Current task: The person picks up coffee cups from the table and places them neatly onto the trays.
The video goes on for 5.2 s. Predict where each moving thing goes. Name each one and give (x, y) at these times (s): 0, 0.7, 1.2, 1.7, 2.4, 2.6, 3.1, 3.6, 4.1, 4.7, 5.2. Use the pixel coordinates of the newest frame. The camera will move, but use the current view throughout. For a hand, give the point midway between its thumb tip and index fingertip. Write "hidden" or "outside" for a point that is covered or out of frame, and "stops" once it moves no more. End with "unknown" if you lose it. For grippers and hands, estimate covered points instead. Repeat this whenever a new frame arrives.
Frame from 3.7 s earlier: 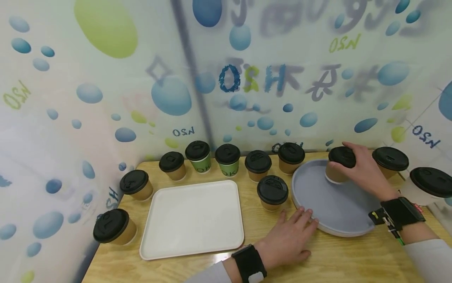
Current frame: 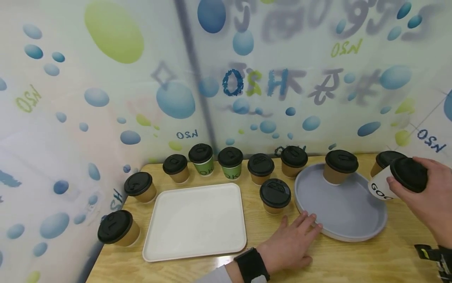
white lettered cup with black lid: (396, 178) (367, 184) (365, 185) (359, 175) stops
large brown cup with black lid: (386, 162) (386, 162) (386, 162) (386, 162) (386, 162) (386, 162) (390, 164) (398, 166) (420, 176) (395, 189) (379, 195)
left hand: (315, 244) (314, 244) (314, 244) (316, 245) (321, 249) (323, 251) (319, 242) (312, 238) (314, 241) stops
right hand: (403, 168) (365, 174) (361, 174) (397, 165) (410, 156) (399, 154) (388, 156) (397, 157) (424, 167) (400, 180) (379, 187)

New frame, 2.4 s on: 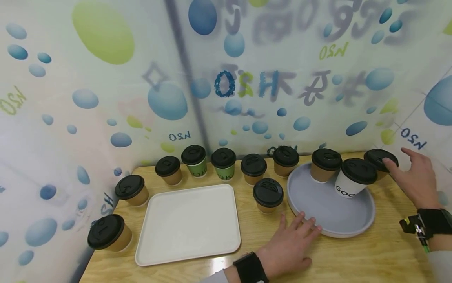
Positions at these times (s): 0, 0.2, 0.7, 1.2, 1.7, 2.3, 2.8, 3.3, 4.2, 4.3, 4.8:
large brown cup with black lid: (380, 162) (380, 162) (376, 161) (383, 163) (403, 172) (381, 185) (366, 192) stops
left hand: (313, 246) (315, 248) (311, 239) (304, 235) (306, 238) (306, 239) (306, 239) (306, 239) (308, 241) (309, 243) (307, 246)
right hand: (394, 154) (385, 152) (375, 154) (383, 155) (408, 163) (386, 177) (367, 184) (360, 188) (385, 176) stops

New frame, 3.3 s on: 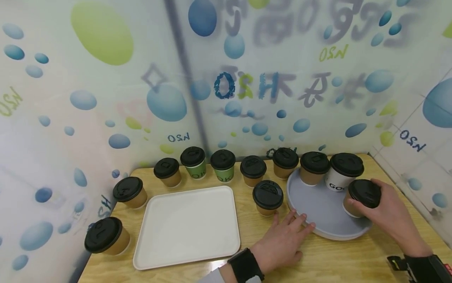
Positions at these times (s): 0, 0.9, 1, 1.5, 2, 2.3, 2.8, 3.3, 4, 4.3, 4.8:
brown paper cup with black lid: (268, 197) (268, 197) (268, 197) (268, 197) (268, 197) (268, 197) (269, 197) (276, 194) (301, 183) stops
left hand: (306, 241) (308, 243) (309, 245) (307, 248) (262, 201) (261, 192) (263, 195) (270, 193) (294, 181) stops
right hand: (360, 189) (385, 178) (386, 177) (388, 179) (391, 197) (380, 205) (373, 208) (371, 210) stops

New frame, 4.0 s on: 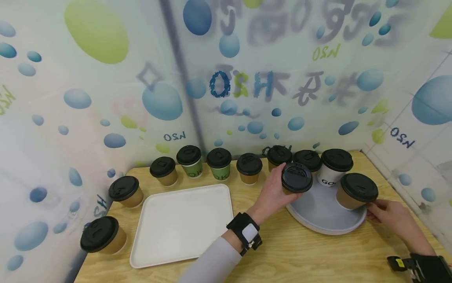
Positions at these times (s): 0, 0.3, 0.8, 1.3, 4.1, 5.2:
brown paper cup with black lid: (296, 180) (298, 179) (297, 181) (301, 183) (301, 164) (301, 164)
brown paper cup with black lid: (249, 168) (249, 168) (249, 168) (249, 168) (254, 168) (285, 183)
left hand: (289, 178) (291, 177) (291, 179) (294, 181) (253, 165) (284, 182)
right hand: (363, 206) (363, 206) (363, 208) (363, 209) (364, 193) (363, 206)

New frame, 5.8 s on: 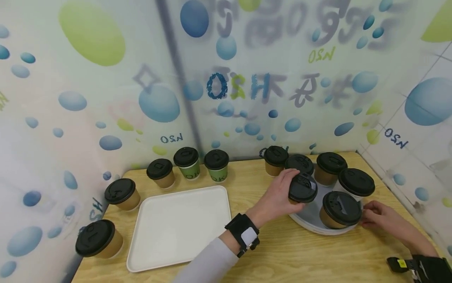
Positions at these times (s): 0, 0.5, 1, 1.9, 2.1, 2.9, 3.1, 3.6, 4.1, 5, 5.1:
brown paper cup with black lid: (275, 160) (275, 160) (275, 160) (275, 160) (275, 160) (275, 160) (275, 160) (276, 158) (270, 158) (218, 176) (214, 177)
left hand: (298, 188) (301, 192) (288, 191) (287, 198) (286, 198) (259, 172) (264, 161) (271, 156) (267, 156) (216, 173) (211, 175)
right hand: (358, 210) (358, 211) (360, 209) (363, 204) (365, 203) (375, 200) (375, 199) (370, 199) (377, 199) (378, 191) (362, 195)

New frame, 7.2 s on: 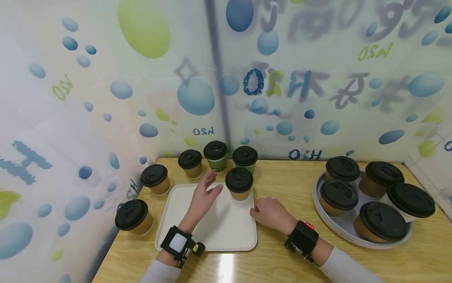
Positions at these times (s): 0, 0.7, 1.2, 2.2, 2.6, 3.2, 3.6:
green paper cup with black lid: (245, 160) (245, 160) (245, 160) (246, 160) (243, 156) (236, 157) (229, 171)
white rectangular tray: (208, 216) (222, 218) (233, 219) stops
left hand: (214, 178) (217, 174) (229, 165) (240, 157) (239, 153) (231, 156) (224, 169)
right hand: (252, 215) (265, 218) (277, 219) stops

